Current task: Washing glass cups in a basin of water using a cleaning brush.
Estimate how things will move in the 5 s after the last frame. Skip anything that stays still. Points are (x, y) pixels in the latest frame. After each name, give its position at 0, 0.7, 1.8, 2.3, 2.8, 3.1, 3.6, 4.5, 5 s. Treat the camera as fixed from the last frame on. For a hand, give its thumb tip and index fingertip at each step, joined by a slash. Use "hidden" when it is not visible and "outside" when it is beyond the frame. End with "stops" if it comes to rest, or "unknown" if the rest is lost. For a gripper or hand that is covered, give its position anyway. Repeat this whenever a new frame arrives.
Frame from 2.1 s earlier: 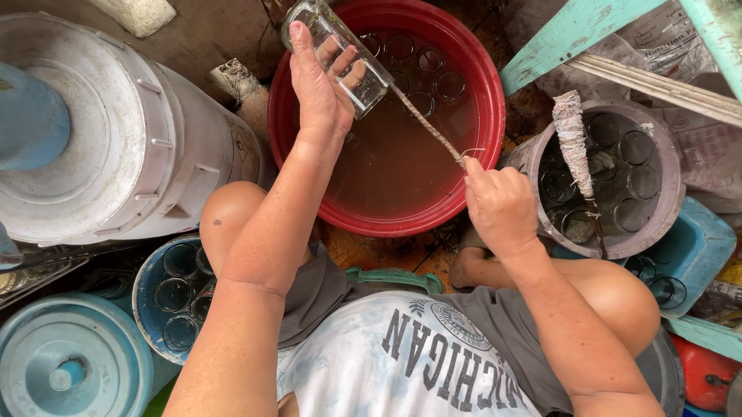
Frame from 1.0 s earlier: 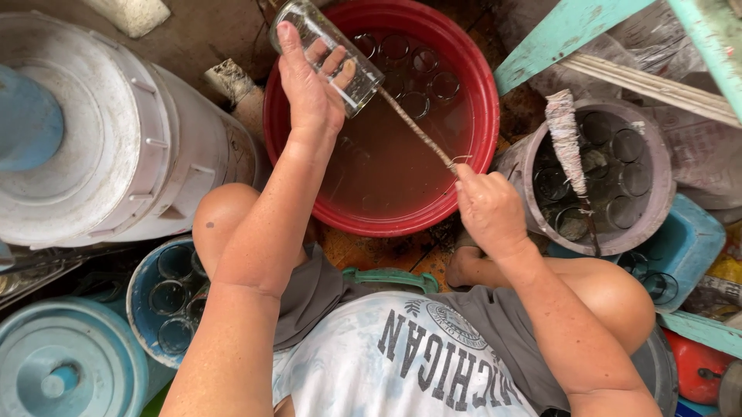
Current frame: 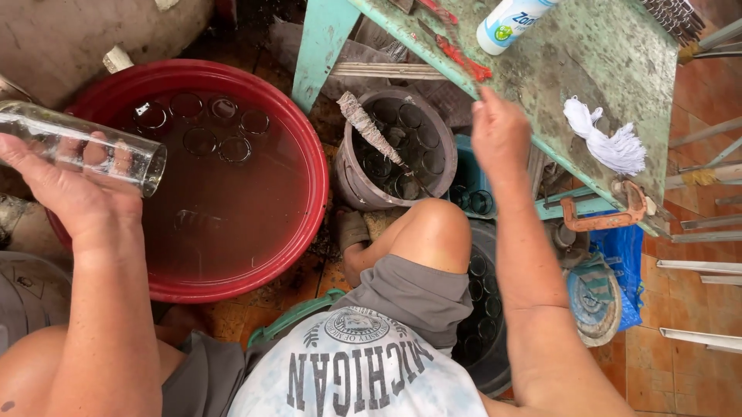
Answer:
clear drinking glass: (79, 148) (160, 166) (215, 235) (164, 172) (124, 110) (149, 116) (192, 126) (208, 136) (192, 138)
left hand: (0, 152)/(27, 130) (124, 142)/(130, 143) (174, 224)/(186, 234) (169, 156)/(118, 177) (130, 104)/(56, 89) (198, 137)/(114, 101) (230, 151)/(153, 106) (236, 144)/(176, 117) (182, 127)/(127, 102)
right hand: (480, 102)/(479, 87) (413, 115)/(408, 96) (301, 193)/(299, 182) (305, 207)/(302, 196) (303, 205)/(297, 197) (306, 208)/(302, 199) (296, 206)/(291, 198) (303, 192)/(300, 182) (520, 95)/(528, 80)

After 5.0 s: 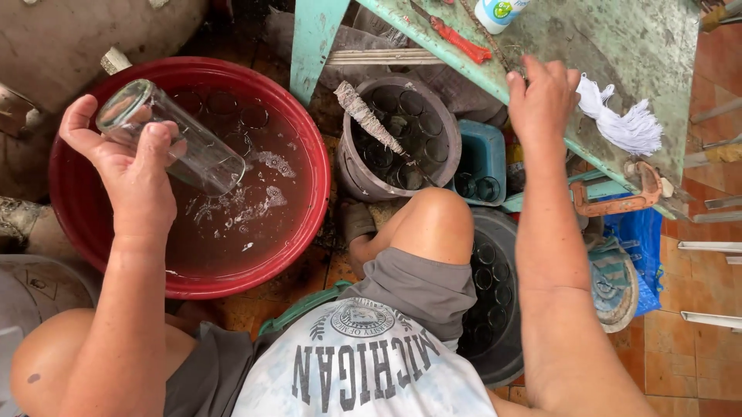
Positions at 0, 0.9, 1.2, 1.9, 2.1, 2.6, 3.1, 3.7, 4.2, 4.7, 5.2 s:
clear drinking glass: (172, 137) (109, 133) (88, 136) (115, 144) (140, 146) (155, 148) (159, 149) (155, 150) (161, 150) (151, 152) (144, 150)
thin metal rod: (487, 38) (348, 89) (270, 150) (180, 162) (192, 151) (198, 157) (200, 154) (199, 154) (190, 175) (190, 180) (194, 163)
left hand: (160, 126)/(102, 104) (7, 126)/(53, 108) outside/(53, 132) (18, 138)/(107, 122) (61, 127)/(130, 125) (77, 131)/(132, 137) (81, 132)/(134, 137) (80, 135)/(129, 131) (87, 134)/(148, 127) (77, 135)/(130, 141) (63, 139)/(124, 138)
right hand: (515, 75)/(524, 58) (410, 119)/(407, 122) (343, 143)/(344, 153) (241, 201)/(216, 177) (233, 178)/(214, 164) (236, 173)/(226, 177) (238, 180)/(223, 170) (239, 177)/(220, 174) (235, 189)/(211, 190) (228, 202)/(214, 196) (231, 186)/(221, 181)

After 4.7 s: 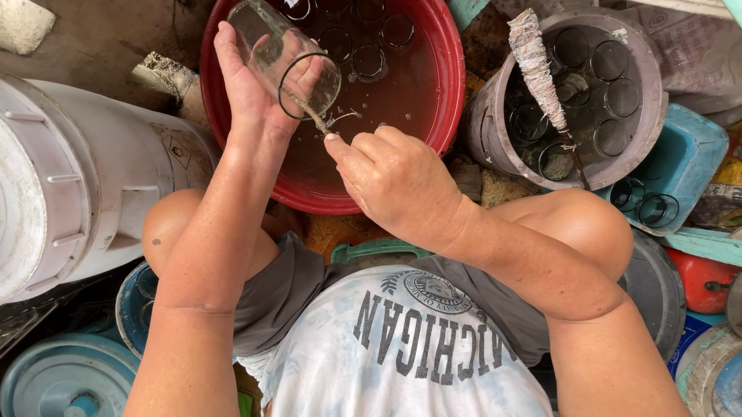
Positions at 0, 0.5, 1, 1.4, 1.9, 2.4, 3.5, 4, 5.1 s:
thin metal rod: (311, 112) (320, 93) (314, 102) (321, 93) (315, 106) (326, 104) (321, 100) (326, 96) (319, 99)
left hand: (219, 26)/(268, 40) (205, 27)/(263, 35) (211, 35)/(266, 30) (214, 33)/(269, 32) (216, 27)/(278, 28) (230, 38)/(274, 41) (232, 31)/(283, 32) (228, 26)/(282, 28) (227, 27)/(284, 28)
right hand: (342, 150)/(330, 140) (351, 134)/(341, 125) (348, 143)/(334, 133) (354, 132)/(342, 126) (349, 144)/(336, 136) (368, 139)/(343, 133) (351, 143)/(342, 128) stops

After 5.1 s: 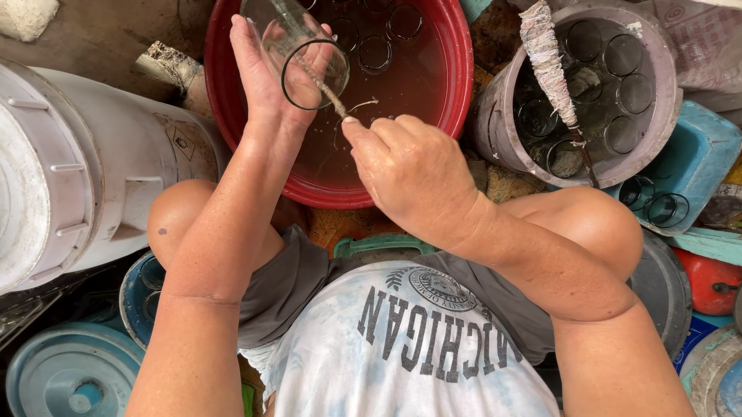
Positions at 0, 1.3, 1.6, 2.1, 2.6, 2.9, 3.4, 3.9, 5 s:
left hand: (233, 15)/(291, 17) (242, 21)/(293, 21) (238, 25)/(288, 22) (242, 23)/(289, 27) (236, 22)/(296, 25) (242, 16)/(290, 17) (241, 16)/(293, 15) (238, 15)/(300, 16) (243, 24)/(306, 19)
right hand: (361, 136)/(351, 124) (361, 133)/(353, 126) (358, 133)/(347, 127) (368, 120)/(352, 114) (353, 138)/(340, 135) (368, 124)/(354, 125) (379, 118)/(357, 115) (357, 143)/(342, 136) (373, 120)/(353, 118)

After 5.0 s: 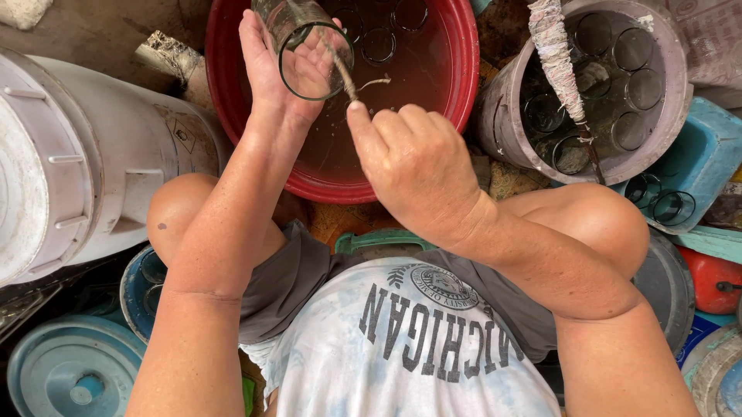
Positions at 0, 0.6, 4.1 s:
left hand: (245, 14)/(310, 9) (245, 8)/(302, 12) (231, 26)/(268, 40)

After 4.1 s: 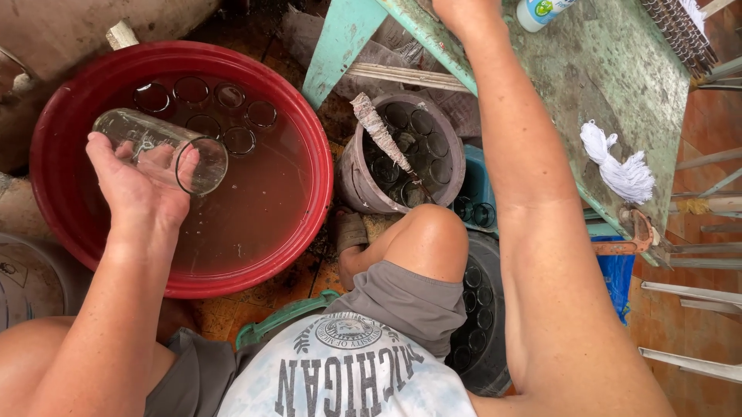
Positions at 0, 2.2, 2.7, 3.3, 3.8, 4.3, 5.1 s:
clear drinking glass: (161, 151) (167, 152) (178, 199) (218, 241) (170, 209) (159, 160) (175, 136)
cloth-wrapped cleaning brush: (384, 138) (384, 138) (384, 138) (384, 138) (390, 139) (378, 126) (296, 79)
left hand: (95, 136)/(134, 145) (112, 130)/(126, 138) (182, 181)/(131, 183) (192, 215)/(167, 229) (190, 197)/(147, 199) (152, 145)/(93, 136) (127, 110)/(131, 92)

